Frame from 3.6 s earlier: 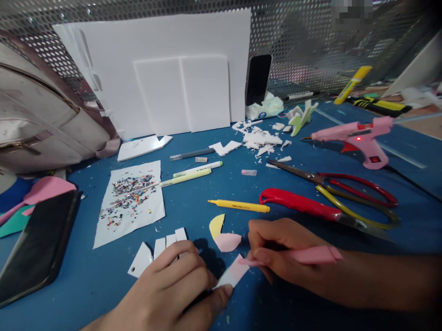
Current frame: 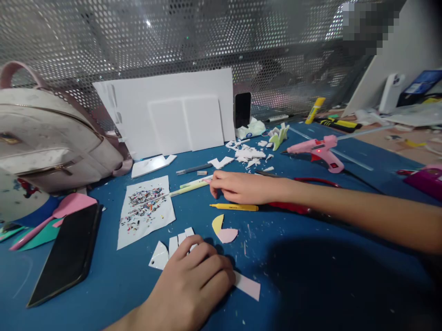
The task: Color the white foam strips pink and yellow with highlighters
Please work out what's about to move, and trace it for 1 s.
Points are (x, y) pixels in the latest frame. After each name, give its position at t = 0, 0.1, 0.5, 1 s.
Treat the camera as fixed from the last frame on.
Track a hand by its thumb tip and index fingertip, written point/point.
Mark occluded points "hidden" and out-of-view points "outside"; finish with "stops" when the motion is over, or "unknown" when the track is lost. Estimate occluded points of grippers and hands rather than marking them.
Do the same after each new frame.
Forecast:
pink highlighter: (209, 182) (210, 184) (218, 189) (223, 190)
foam strip with pink end: (243, 283) (243, 287) (233, 282) (230, 276)
left hand: (227, 281)/(238, 279) (224, 281)/(240, 280) (230, 281)/(231, 262) (237, 296)/(228, 246)
right hand: (224, 191)/(216, 200) (225, 193)/(216, 200) (226, 198)/(226, 197) (231, 205)/(234, 201)

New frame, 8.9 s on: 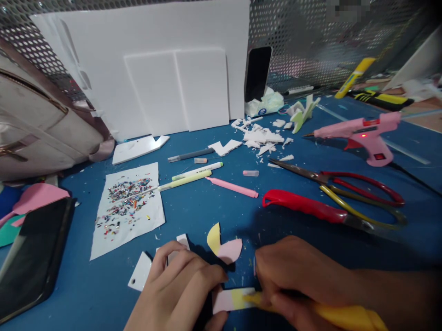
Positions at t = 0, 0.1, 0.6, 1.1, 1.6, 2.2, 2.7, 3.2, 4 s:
yellow highlighter: (318, 312) (319, 324) (319, 313) (316, 300) (321, 323) (321, 318) (323, 320) (321, 303) (318, 297)
right hand: (270, 296)/(287, 313) (270, 298)/(288, 317) (271, 296)/(289, 313) (272, 286)/(288, 310) (272, 285)/(288, 310) (274, 294)/(292, 314) (275, 283)/(289, 309) (274, 280)/(290, 305) (274, 279)/(290, 301)

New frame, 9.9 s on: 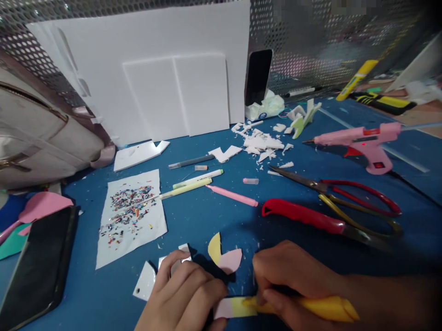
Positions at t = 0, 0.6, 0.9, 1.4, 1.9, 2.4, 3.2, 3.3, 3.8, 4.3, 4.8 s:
yellow highlighter: (303, 306) (296, 309) (295, 306) (295, 309) (293, 320) (293, 319) (300, 312) (297, 300) (302, 298) (302, 308) (300, 310)
right hand: (267, 288)/(276, 308) (264, 298)/(272, 318) (265, 300)/(270, 317) (264, 311)/(273, 318) (267, 325)/(267, 322) (266, 322)/(268, 321) (265, 295)/(284, 316) (265, 291)/(284, 314) (265, 284)/(287, 312) (267, 295)/(286, 319) (264, 308)/(288, 314)

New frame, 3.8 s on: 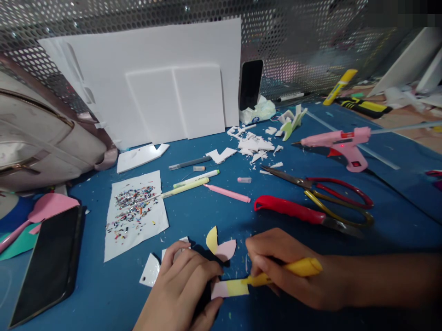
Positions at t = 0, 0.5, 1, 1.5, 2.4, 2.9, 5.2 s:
yellow highlighter: (282, 272) (283, 280) (282, 282) (282, 279) (286, 271) stops
foam strip with pink end: (229, 289) (230, 290) (230, 291) (230, 291) (230, 291) (230, 291) (231, 301)
right hand: (253, 262)/(271, 285) (254, 271)/(271, 291) (253, 282)/(272, 287) (254, 271)/(276, 287) (259, 255)/(275, 283) (259, 252)/(274, 282) (260, 252)/(268, 277)

